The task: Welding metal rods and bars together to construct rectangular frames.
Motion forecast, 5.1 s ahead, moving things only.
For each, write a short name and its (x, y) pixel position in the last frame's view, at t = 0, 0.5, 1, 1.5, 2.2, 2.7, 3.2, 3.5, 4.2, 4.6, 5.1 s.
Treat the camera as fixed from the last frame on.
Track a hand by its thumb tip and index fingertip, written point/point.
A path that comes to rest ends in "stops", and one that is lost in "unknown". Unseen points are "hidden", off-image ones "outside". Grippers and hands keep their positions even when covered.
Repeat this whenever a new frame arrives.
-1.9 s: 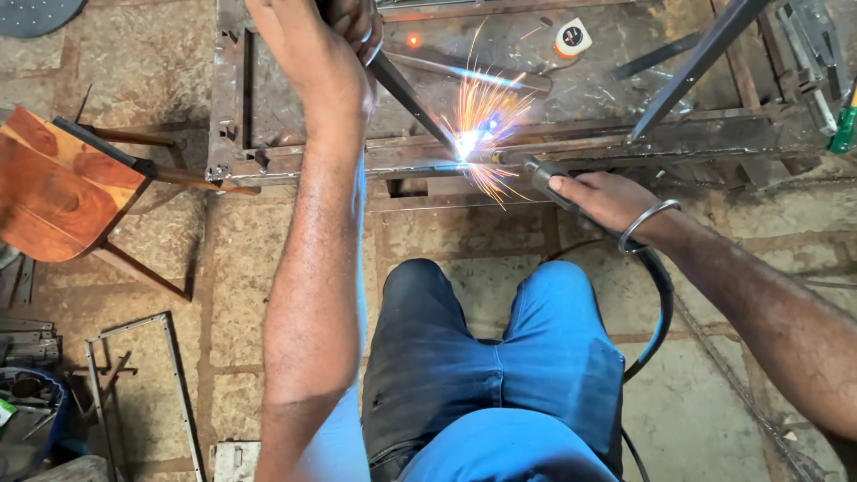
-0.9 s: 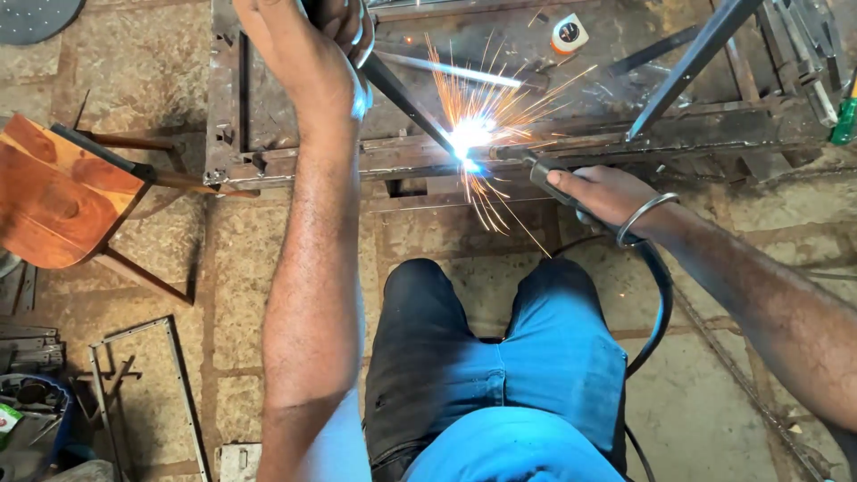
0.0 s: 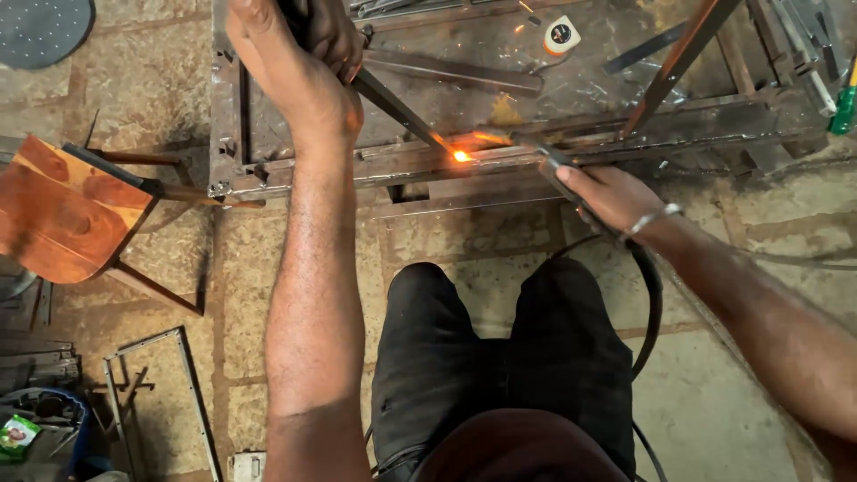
rectangular metal frame: (506, 67) (521, 64) (534, 60) (535, 66) (539, 67) (517, 59) (507, 82) (505, 84) (652, 113) (660, 145) (666, 150)
welding torch with black hose: (560, 175) (572, 222) (547, 188) (548, 190) (549, 194) (602, 263) (625, 276) (625, 268) (624, 206) (613, 219) (607, 223)
left hand: (238, 10)/(305, 40) outside/(291, 17) outside/(355, 5) outside/(359, 14) outside/(357, 3) outside outside outside outside outside outside
right hand: (561, 170)/(559, 179) (574, 228)/(591, 261) (548, 190)/(561, 208) (549, 188)/(558, 224) (551, 191)/(559, 225) (604, 267)/(597, 288) (631, 281)/(625, 303) (631, 277)/(622, 285) (629, 229)/(641, 248) (616, 227)/(628, 255) (607, 230)/(629, 263)

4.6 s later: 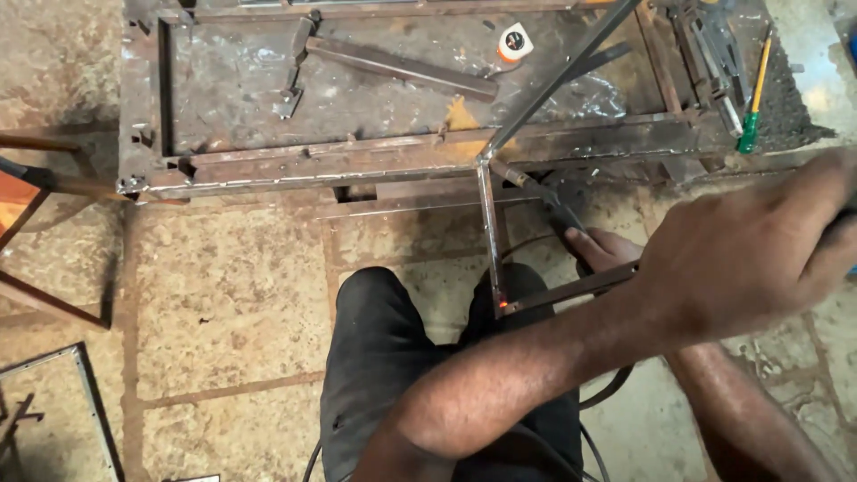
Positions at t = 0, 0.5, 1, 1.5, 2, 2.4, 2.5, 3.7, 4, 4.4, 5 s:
rectangular metal frame: (629, 154) (633, 159) (631, 158) (630, 159) (631, 158) (629, 158) (629, 158) outside outside hidden hidden
welding torch with black hose: (565, 224) (558, 227) (560, 227) (560, 226) (560, 225) (560, 225) (560, 225) (581, 276) (567, 266) (583, 281) (591, 299)
left hand: (851, 224)/(844, 205) outside/(832, 223) (856, 235)/(822, 224) (855, 231)/(810, 228) outside/(813, 224) outside/(802, 224) outside/(803, 221) outside outside unknown
right hand: (569, 230)/(576, 256) (559, 233)/(577, 264) (559, 234)/(580, 262) (563, 230)/(579, 265) (561, 230)/(582, 266) (565, 229)/(577, 259) (568, 229)/(579, 258) (581, 282)/(577, 300) (571, 274)/(562, 284) (585, 287)/(576, 297) (591, 305)/(582, 318)

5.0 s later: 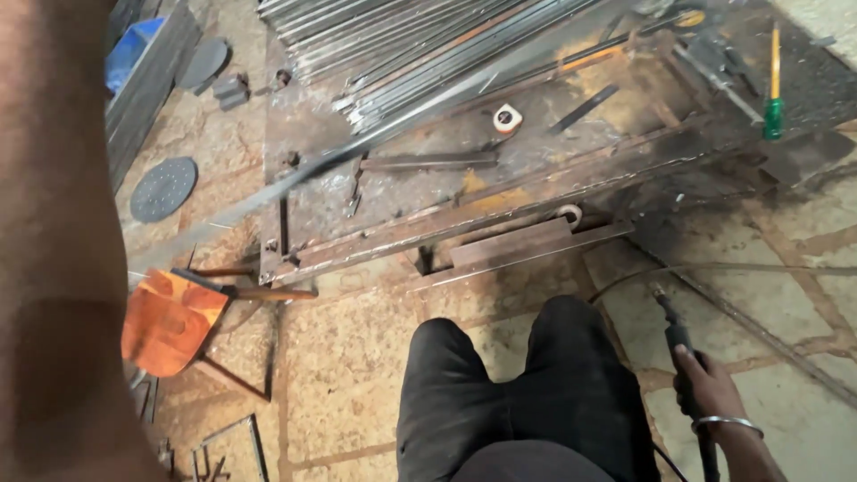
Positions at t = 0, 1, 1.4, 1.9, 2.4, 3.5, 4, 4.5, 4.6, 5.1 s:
rectangular metal frame: hidden (370, 129) (364, 153) (515, 168) (548, 195) (540, 194) (536, 196) (530, 199) stops
welding torch with black hose: (679, 341) (660, 334) (644, 324) (621, 270) (574, 275) (558, 269) stops
right hand: (679, 348)/(676, 366) (660, 338)/(658, 356) (644, 329)/(645, 347) (646, 306)/(645, 320) (573, 285)/(595, 301) (559, 277)/(579, 292) (561, 277)/(586, 298) (558, 278)/(579, 301) stops

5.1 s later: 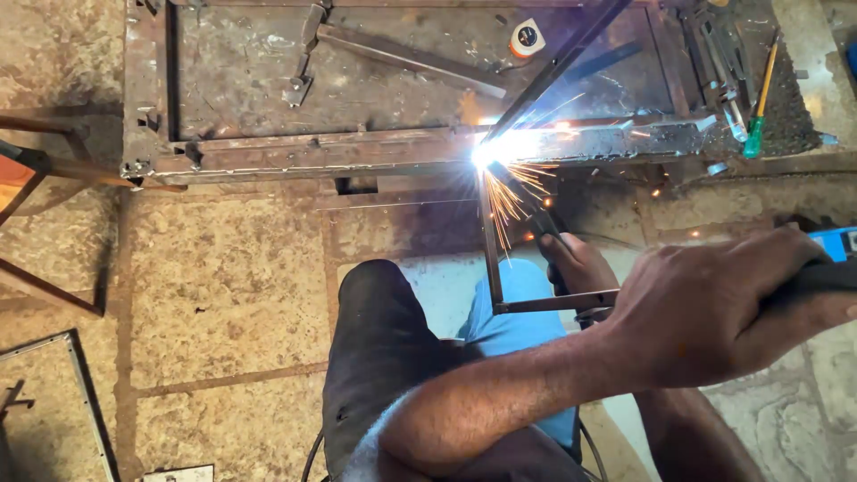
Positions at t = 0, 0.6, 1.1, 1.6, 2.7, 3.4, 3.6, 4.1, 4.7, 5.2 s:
rectangular metal frame: (629, 161) (601, 138) hidden hidden (331, 41) stops
welding torch with black hose: (545, 230) (553, 226) (530, 247) (520, 246) (388, 186) (383, 182) stops
left hand: outside/(794, 294) (767, 254)/(746, 239) unknown
right hand: (545, 237)/(553, 263) (550, 238)/(547, 253) (535, 254)/(533, 268) (523, 256)/(521, 275) (385, 193)/(413, 221) (383, 191)/(411, 215) (381, 192)/(413, 216) (381, 191)/(409, 214) stops

